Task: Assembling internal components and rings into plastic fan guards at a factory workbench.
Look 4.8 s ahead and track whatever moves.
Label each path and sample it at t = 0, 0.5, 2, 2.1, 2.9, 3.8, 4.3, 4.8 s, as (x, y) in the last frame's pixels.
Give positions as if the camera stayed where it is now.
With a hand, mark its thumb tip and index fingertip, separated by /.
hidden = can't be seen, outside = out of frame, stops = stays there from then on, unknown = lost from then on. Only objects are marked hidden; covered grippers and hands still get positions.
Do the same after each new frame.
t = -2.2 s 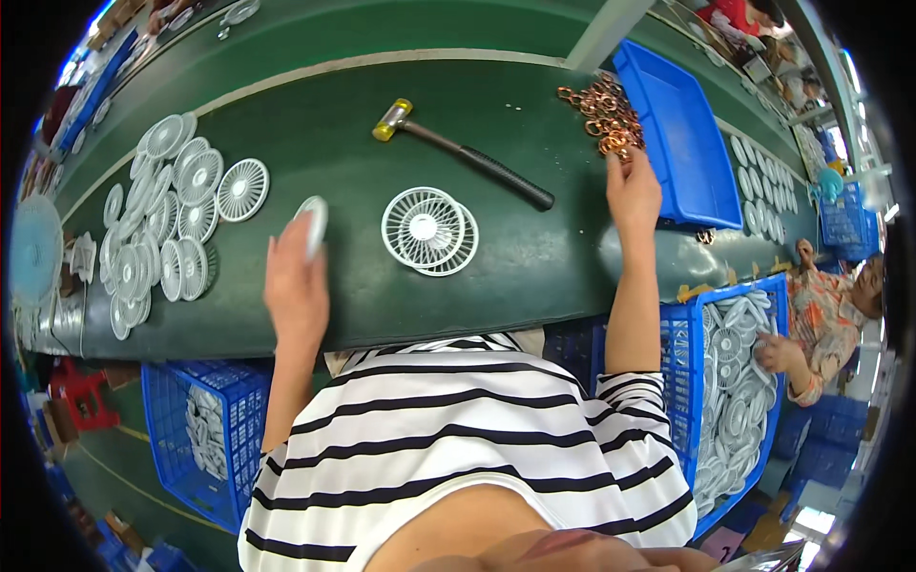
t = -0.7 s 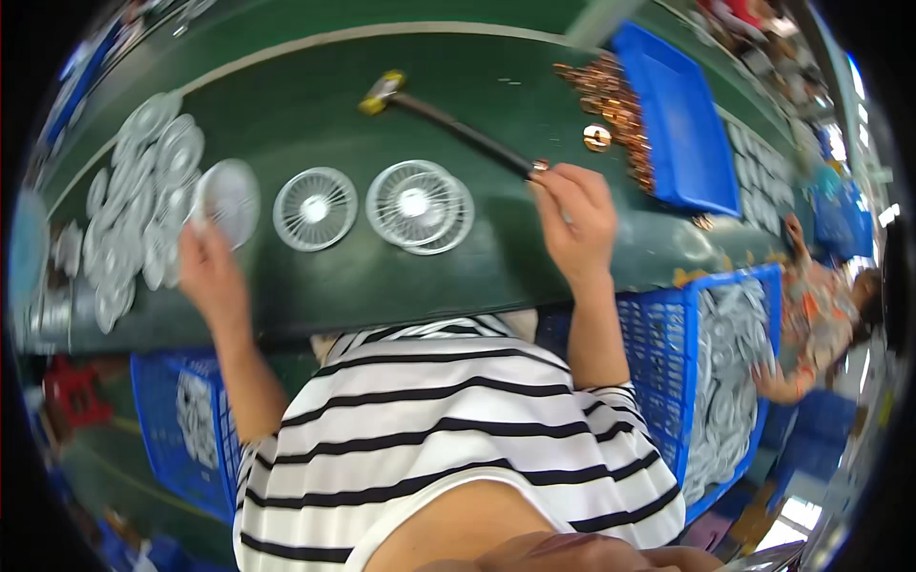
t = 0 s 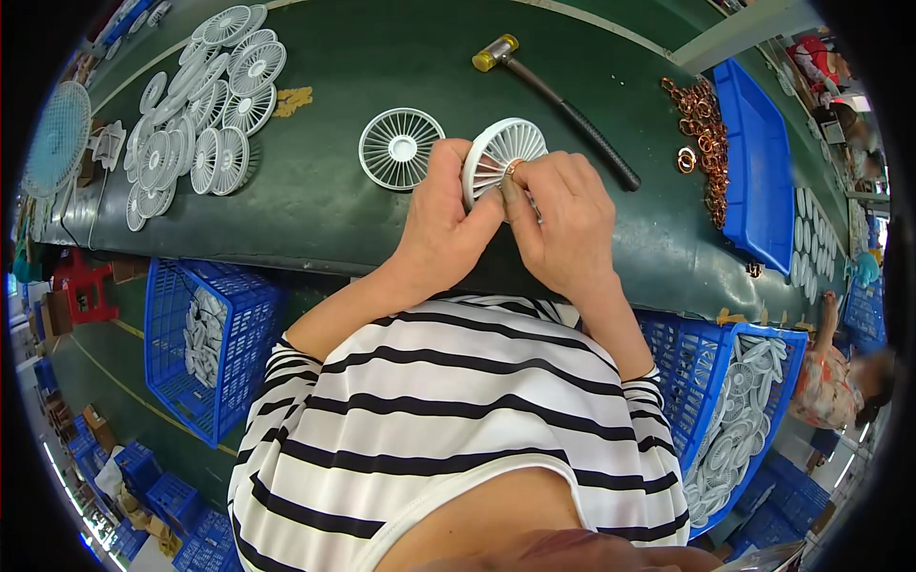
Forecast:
white round fan guard: (516, 170) (516, 170) (608, 214) stops
white round fan guard: (507, 166) (512, 276) (330, 148) stops
white round fan guard: (230, 160) (230, 160) (230, 160) (230, 160) (210, 152) (506, 157) (491, 245) (293, 177)
copper ring: hidden hidden (678, 171) (680, 175) (623, 165) (513, 165) (493, 252) hidden
left hand: (484, 191)/(484, 160) (511, 285)/(525, 231) (594, 251)/(618, 211) (605, 251)/(629, 210) (228, 159)/(214, 150) (487, 187)/(472, 158) (469, 231)/(473, 176) (310, 192)/(280, 177)
right hand: (513, 190)/(520, 177) (514, 299)/(494, 265) (674, 172)/(675, 171) (681, 182)/(682, 179) (617, 185)/(623, 172) (508, 185)/(520, 177) (506, 245)/(480, 219) (647, 163)/(665, 156)

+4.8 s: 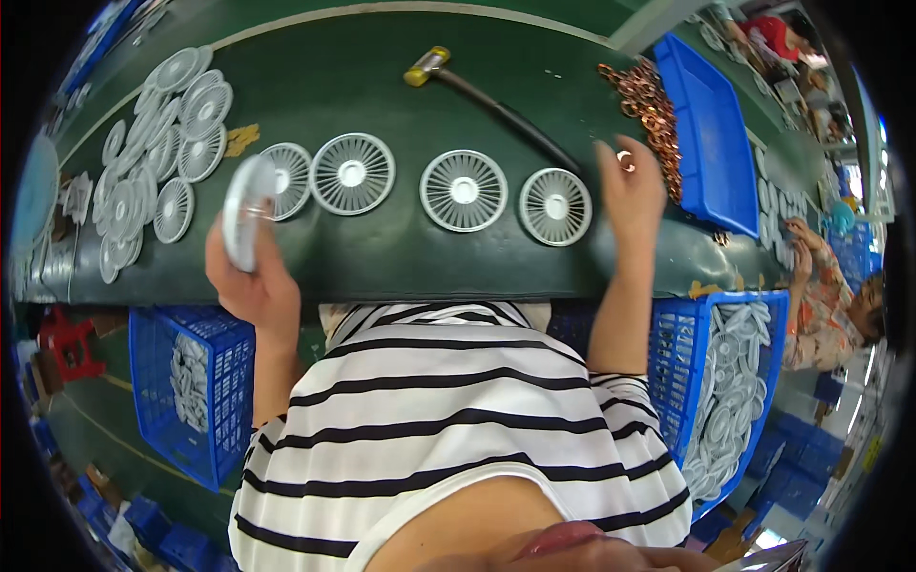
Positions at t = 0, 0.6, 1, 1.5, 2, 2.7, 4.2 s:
yellow-faced mallet: (497, 109) (497, 109) (497, 109) hidden hidden hidden (534, 110)
white round fan guard: (250, 212) (230, 214) stops
white round fan guard: (173, 210) (184, 201) (172, 201) (399, 174) (426, 181) (428, 250) (206, 227)
copper ring: (625, 160) (629, 166) (631, 170) (512, 186) (446, 185) hidden hidden
left hand: (269, 225)/(239, 213) (193, 195)/(162, 212) (180, 198)/(140, 209) (360, 163)/(379, 160) (418, 184)/(415, 156) (448, 244)/(456, 199) (384, 191)/(388, 159)
right hand: (596, 153)/(614, 143) (643, 164)/(651, 178) (629, 179)/(632, 177) (506, 205)/(514, 200) (447, 204)/(450, 187) (461, 261)/(455, 229) (561, 144)/(574, 140)

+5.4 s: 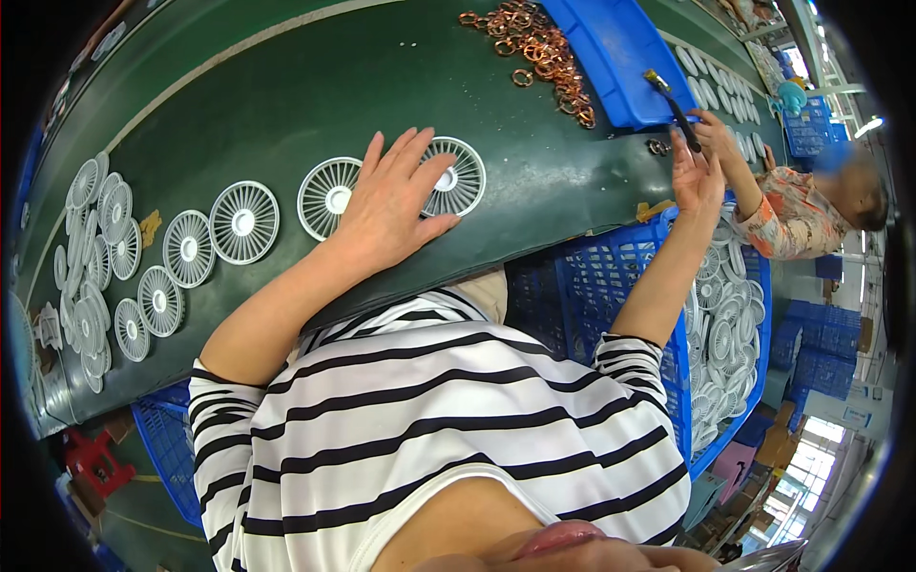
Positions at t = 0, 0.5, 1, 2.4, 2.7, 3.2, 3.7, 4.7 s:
yellow-faced mallet: (676, 110) (653, 78) (653, 78) (653, 78) (646, 69) (677, 79) (525, 201) (389, 224)
left hand: (447, 217)/(448, 158) (463, 206)/(459, 125) (467, 206)/(457, 125) (214, 263)/(204, 242) (261, 241)/(257, 216) (453, 216)/(435, 127) (463, 213)/(442, 108) (302, 244)/(249, 143)
right hand: (713, 151)/(686, 134) (564, 151)/(559, 143) (578, 151)/(578, 145) (681, 238)/(690, 243) (666, 89)/(676, 100) (657, 109)/(660, 83) (577, 274)/(568, 229) (480, 258)/(462, 221)

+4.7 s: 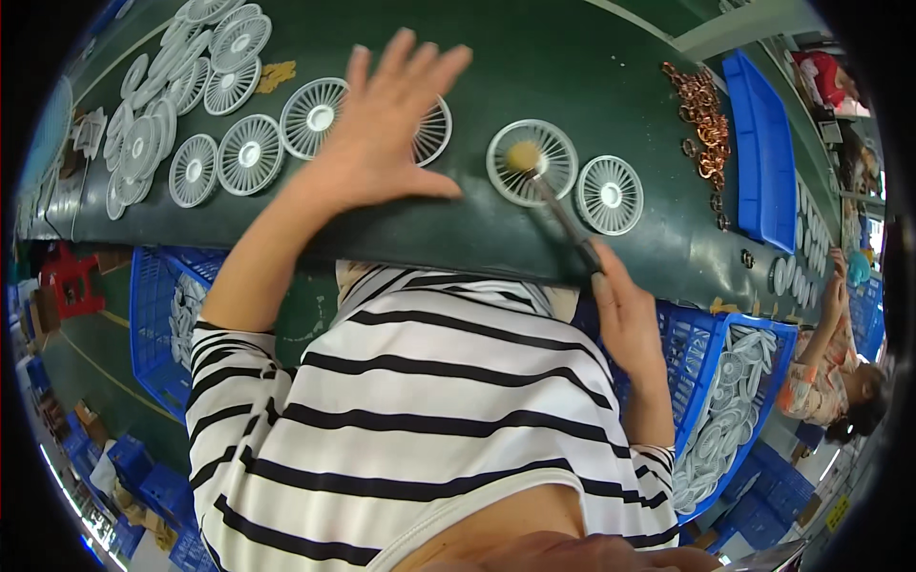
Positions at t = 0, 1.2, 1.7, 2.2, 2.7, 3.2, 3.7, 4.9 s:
yellow-faced mallet: (558, 212) (436, 169) (450, 146) (364, 162) (305, 145) (562, 156) outside (774, 296)
white round fan guard: (531, 163) (531, 163) (531, 163) (531, 163) (531, 163) (531, 163) outside outside
white round fan guard: (411, 129) (496, 114) stops
white round fan guard: (319, 119) (368, 138) (407, 112) (407, 112) (407, 112) (407, 112) outside outside
white round fan guard: (250, 154) (250, 154) (256, 160) (305, 170) (322, 139) (322, 139) hidden hidden
white round fan guard: (193, 170) (193, 170) (193, 170) (193, 170) (244, 188) (255, 165) outside outside
left hand: (445, 179)/(462, 56) (384, 173)/(337, 65) (298, 176)/(249, 119) (341, 198)/(263, 122) (277, 196)/(190, 156) (287, 195)/(260, 154) (447, 9)/outside outside
right hand: (598, 278)/(597, 239) (514, 227)/(502, 191) (522, 204)/(514, 173) (445, 215)/(425, 182) (387, 196)/(367, 158) (572, 223)/(595, 212) (504, 20)/(529, 12) (763, 319)/(763, 320)

